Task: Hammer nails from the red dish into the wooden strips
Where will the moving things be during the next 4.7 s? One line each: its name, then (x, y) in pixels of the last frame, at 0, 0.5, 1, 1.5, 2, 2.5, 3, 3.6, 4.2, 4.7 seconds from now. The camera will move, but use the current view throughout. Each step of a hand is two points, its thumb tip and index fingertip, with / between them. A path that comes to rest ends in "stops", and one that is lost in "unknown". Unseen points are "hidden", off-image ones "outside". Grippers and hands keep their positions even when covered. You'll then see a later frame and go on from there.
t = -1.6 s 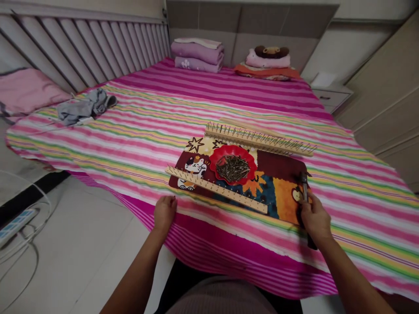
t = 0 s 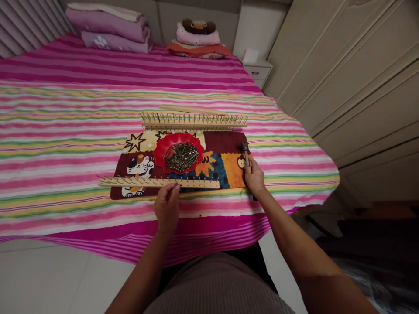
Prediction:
claw hammer with dark handle: (248, 167) (249, 167) (244, 171) (198, 197) (197, 196) (249, 166) stops
wooden strip partly studded with nails: (160, 182) (160, 182) (160, 182) (160, 182) (160, 182) (157, 183) (137, 180) stops
left hand: (177, 186)/(175, 184) (178, 185)/(176, 184) (179, 185)/(179, 185) (179, 187)/(181, 187) (181, 186)/(182, 186) (181, 184)/(182, 184) (158, 184)/(156, 184) (178, 161)/(180, 162) (181, 153)/(178, 154) (170, 148)/(164, 150)
right hand: (247, 165)/(247, 157) (248, 165)/(246, 159) (244, 176)/(242, 162) (205, 207)/(194, 195) (205, 208)/(194, 192) (247, 166)/(246, 158) (250, 168)/(249, 160) stops

